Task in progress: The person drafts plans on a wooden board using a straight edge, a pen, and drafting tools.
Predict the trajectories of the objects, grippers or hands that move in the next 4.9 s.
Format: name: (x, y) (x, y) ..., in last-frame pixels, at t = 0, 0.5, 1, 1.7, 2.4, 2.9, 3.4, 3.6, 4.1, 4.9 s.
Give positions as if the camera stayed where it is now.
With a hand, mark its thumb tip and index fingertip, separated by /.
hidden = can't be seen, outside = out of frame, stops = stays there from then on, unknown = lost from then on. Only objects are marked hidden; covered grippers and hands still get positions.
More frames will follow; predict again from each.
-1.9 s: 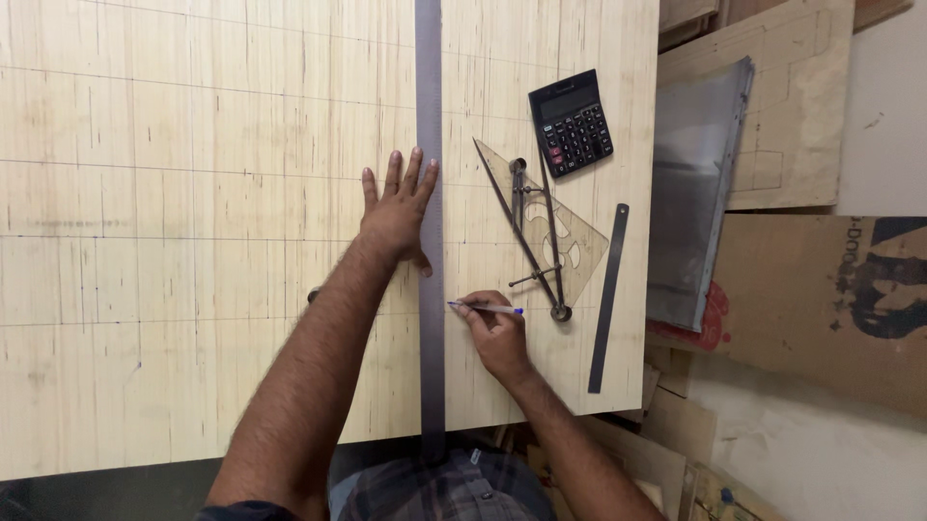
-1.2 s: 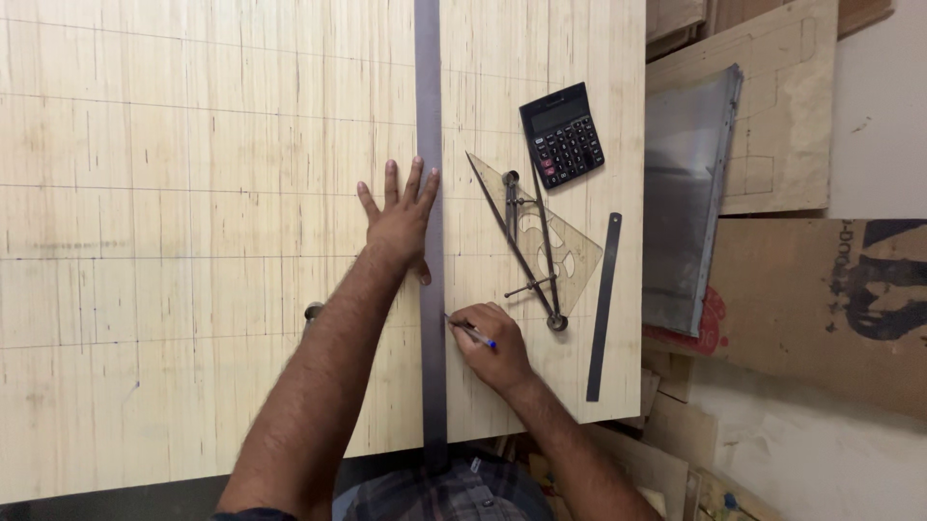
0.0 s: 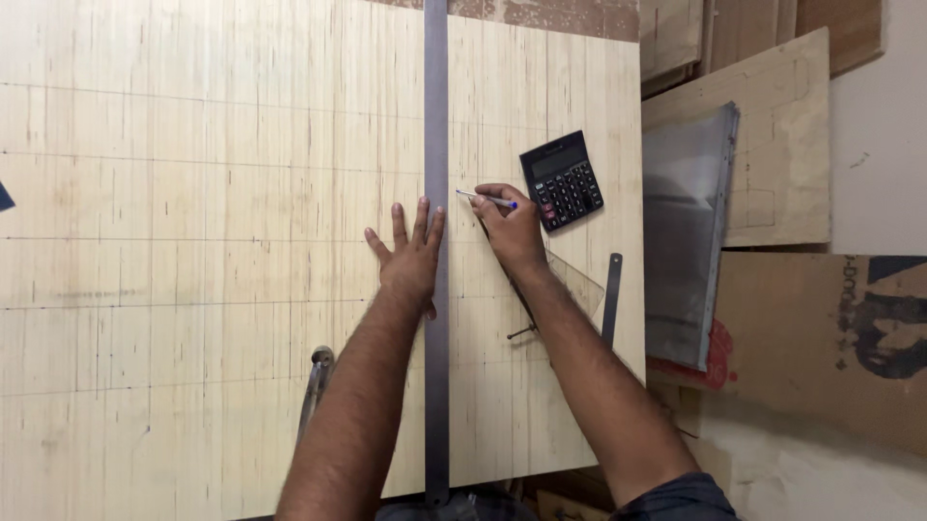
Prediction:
long steel ruler: (436, 205) (436, 203) (437, 202) (439, 204) (436, 207) (413, 213) (373, 238) stops
pen with blue end: (488, 200) (484, 193) (497, 216) (508, 264) (478, 393) (571, 424) (746, 401) hidden hidden hidden
left hand: (426, 319)/(441, 209) (427, 318)/(441, 209) (427, 318)/(442, 209) (429, 318)/(442, 210) (427, 320)/(441, 209) (398, 324)/(411, 213) (329, 446)/(314, 416) (238, 511)/(210, 499) outside/(188, 514) outside/(243, 513)
right hand: (479, 198)/(477, 193) (476, 191)/(476, 183) (490, 214)/(489, 209) (501, 265)/(496, 267) (473, 393)/(465, 378) (565, 415)/(557, 417) (713, 419)/(724, 387) outside outside outside

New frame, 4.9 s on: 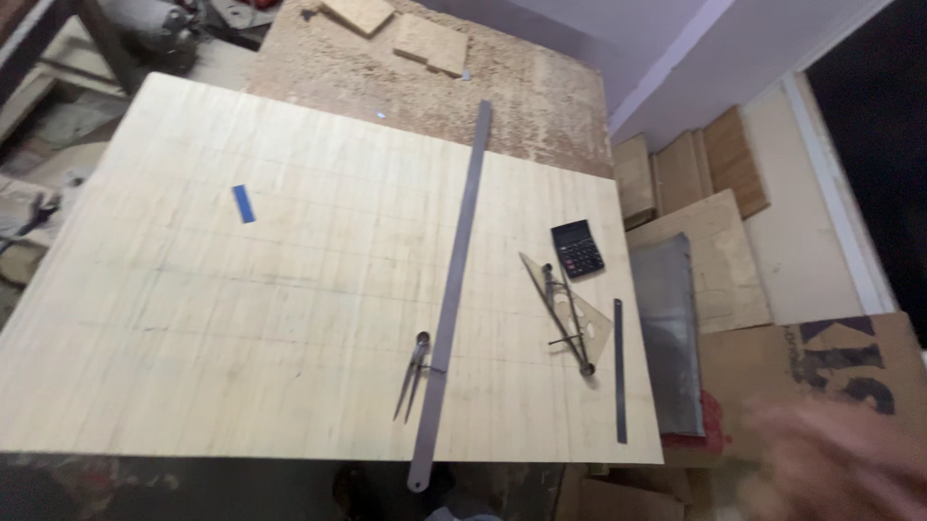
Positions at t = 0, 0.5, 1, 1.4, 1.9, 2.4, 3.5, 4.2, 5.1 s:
small metal spring divider: (549, 282) (549, 282) (559, 281) (551, 343) (551, 397) (467, 435) (519, 400) (542, 406) (558, 397)
medium metal spring divider: (414, 370) (414, 370) (414, 370) (414, 370) (414, 370) (414, 370) (414, 370) (414, 370) (434, 367)
right hand: (662, 373)/(676, 348) (570, 364)/(574, 356) (556, 284)/(566, 270) (550, 332)/(544, 316) (566, 394)/(561, 376) (588, 367)/(600, 344) (539, 392)/(530, 370) (565, 400)/(549, 374) (564, 390)/(560, 367)

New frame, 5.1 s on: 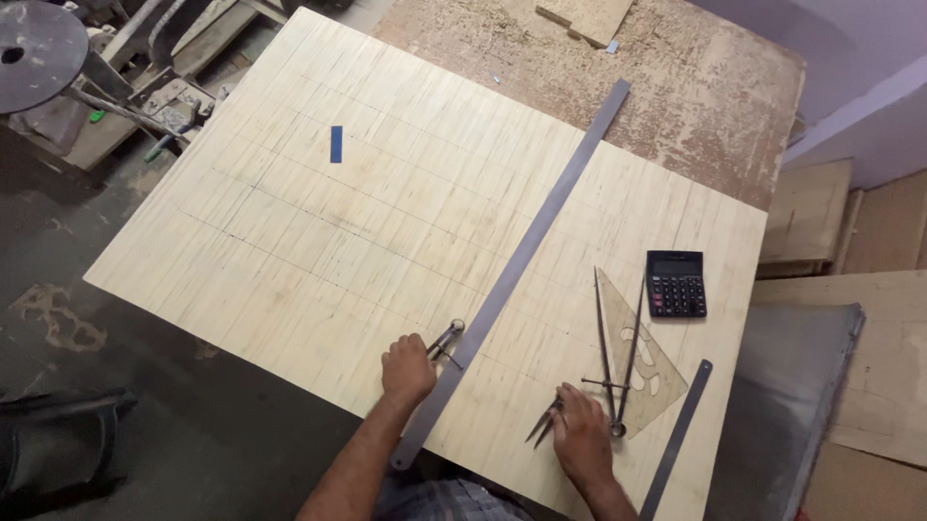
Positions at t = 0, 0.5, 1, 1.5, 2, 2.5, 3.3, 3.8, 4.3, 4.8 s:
small metal spring divider: (547, 418) (536, 397) stops
medium metal spring divider: (440, 344) (365, 328) (277, 301) (306, 305) (321, 305) (369, 196) (422, 259) (420, 259) (363, 230) (351, 234)
left hand: (431, 362)/(418, 345) (381, 352)/(375, 348) (308, 332)/(307, 328) (324, 340)/(325, 337) (317, 350)/(321, 355) (289, 344)/(285, 299) stops
right hand: (554, 414)/(559, 389) (402, 356)/(405, 335) (319, 338)/(329, 321) (330, 335)/(368, 292) (354, 309)/(365, 285) (400, 218)/(396, 201) (456, 277)/(468, 272) (453, 278)/(467, 274) (409, 259)/(394, 259) (383, 275)/(373, 269)

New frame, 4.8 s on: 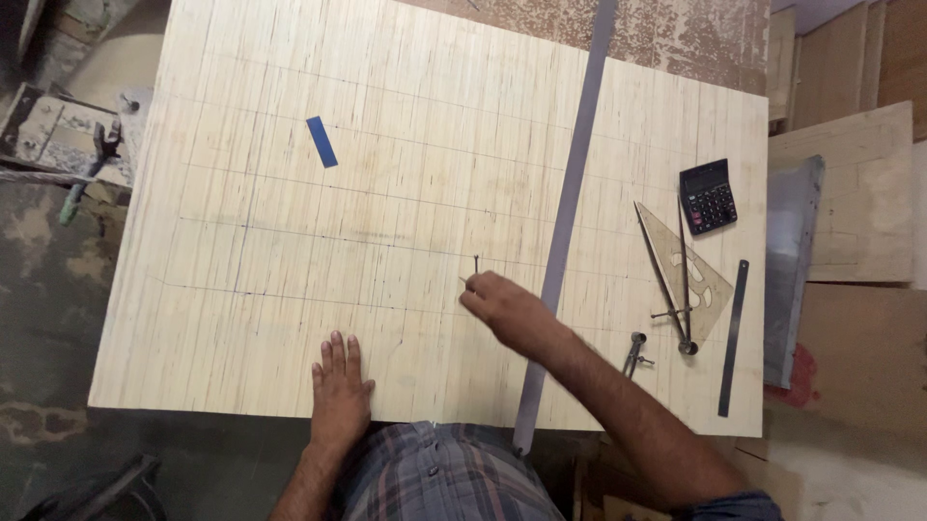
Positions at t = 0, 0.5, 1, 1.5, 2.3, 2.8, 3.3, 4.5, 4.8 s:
medium metal spring divider: (472, 282) (436, 359) (443, 374) (460, 323) (470, 241) (495, 242) (518, 268) (477, 279) (484, 283)
left hand: (370, 382)/(349, 338) (438, 378)/(444, 375) (438, 391)/(440, 389) (436, 386)/(425, 362) (376, 397)/(358, 346) stops
right hand: (482, 299)/(468, 295) (443, 354)/(429, 320) (457, 384)/(451, 335) (477, 317)/(464, 288) (478, 241)/(466, 225) (504, 235)/(511, 221) (539, 268)/(546, 258) (503, 279)/(489, 276) (500, 288)/(485, 295)

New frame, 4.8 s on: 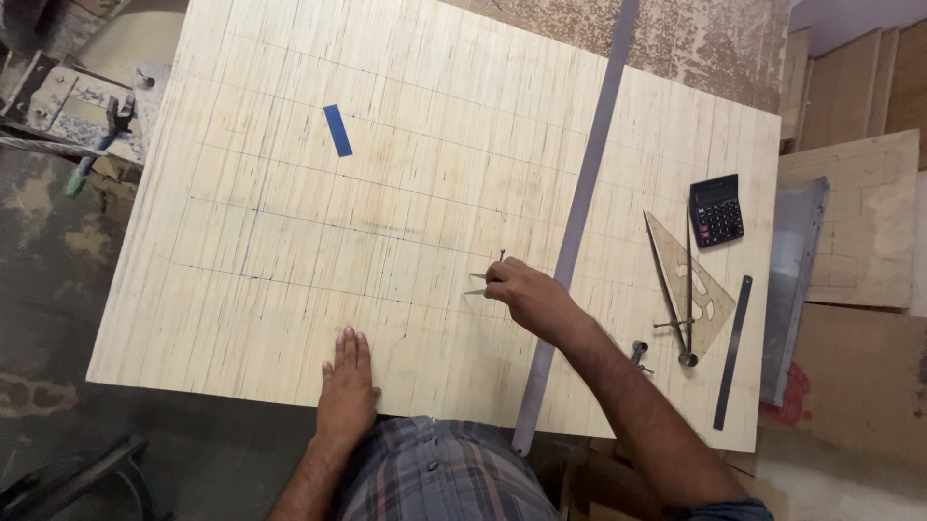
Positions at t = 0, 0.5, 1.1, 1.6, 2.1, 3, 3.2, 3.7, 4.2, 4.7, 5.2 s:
medium metal spring divider: (490, 282) (482, 283) (503, 239) (480, 237) (480, 236) (538, 188) (532, 141) (496, 127) (496, 125) (498, 127) (498, 95)
left hand: (376, 390)/(358, 335) (376, 388)/(360, 334) (376, 388)/(359, 333) (376, 388)/(360, 333) (376, 388)/(359, 333) (363, 392)/(337, 327) stops
right hand: (505, 288)/(490, 293) (484, 311)/(479, 313) (510, 238)/(513, 214) (488, 233)/(480, 214) (485, 230)/(475, 213) (553, 184)/(561, 160) (541, 135)/(542, 112) (504, 126)/(494, 110) (502, 123)/(493, 108) (504, 124)/(498, 109) (509, 96)/(516, 76)

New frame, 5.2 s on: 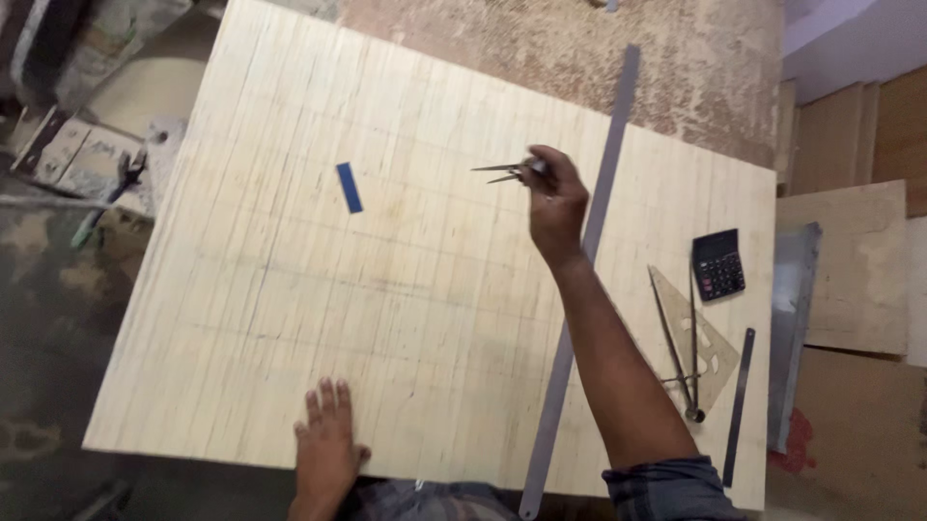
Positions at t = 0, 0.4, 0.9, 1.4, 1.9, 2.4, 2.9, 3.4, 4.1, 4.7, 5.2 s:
medium metal spring divider: (514, 171) (377, 163) (354, 154) (356, 152) (358, 154) (401, 144) (333, 269) (328, 269) (331, 266) (434, 247) (605, 383)
left hand: (368, 457)/(340, 386) (330, 421)/(318, 386) (236, 417)/(208, 352) (234, 415)/(206, 351) (234, 416)/(206, 351) (231, 424)/(205, 356) (237, 421)/(206, 357) (237, 421)/(207, 356) (239, 421)/(209, 356) (236, 423)/(206, 355) (297, 418)/(267, 358)
right hand: (525, 173)/(532, 154) (387, 161)/(376, 145) (367, 156)/(353, 138) (367, 153)/(353, 136) (368, 153)/(354, 136) (413, 141)/(422, 127) (344, 267)/(332, 250) (339, 268)/(325, 250) (341, 266)/(325, 249) (453, 260)/(469, 239) (614, 381)/(629, 361)

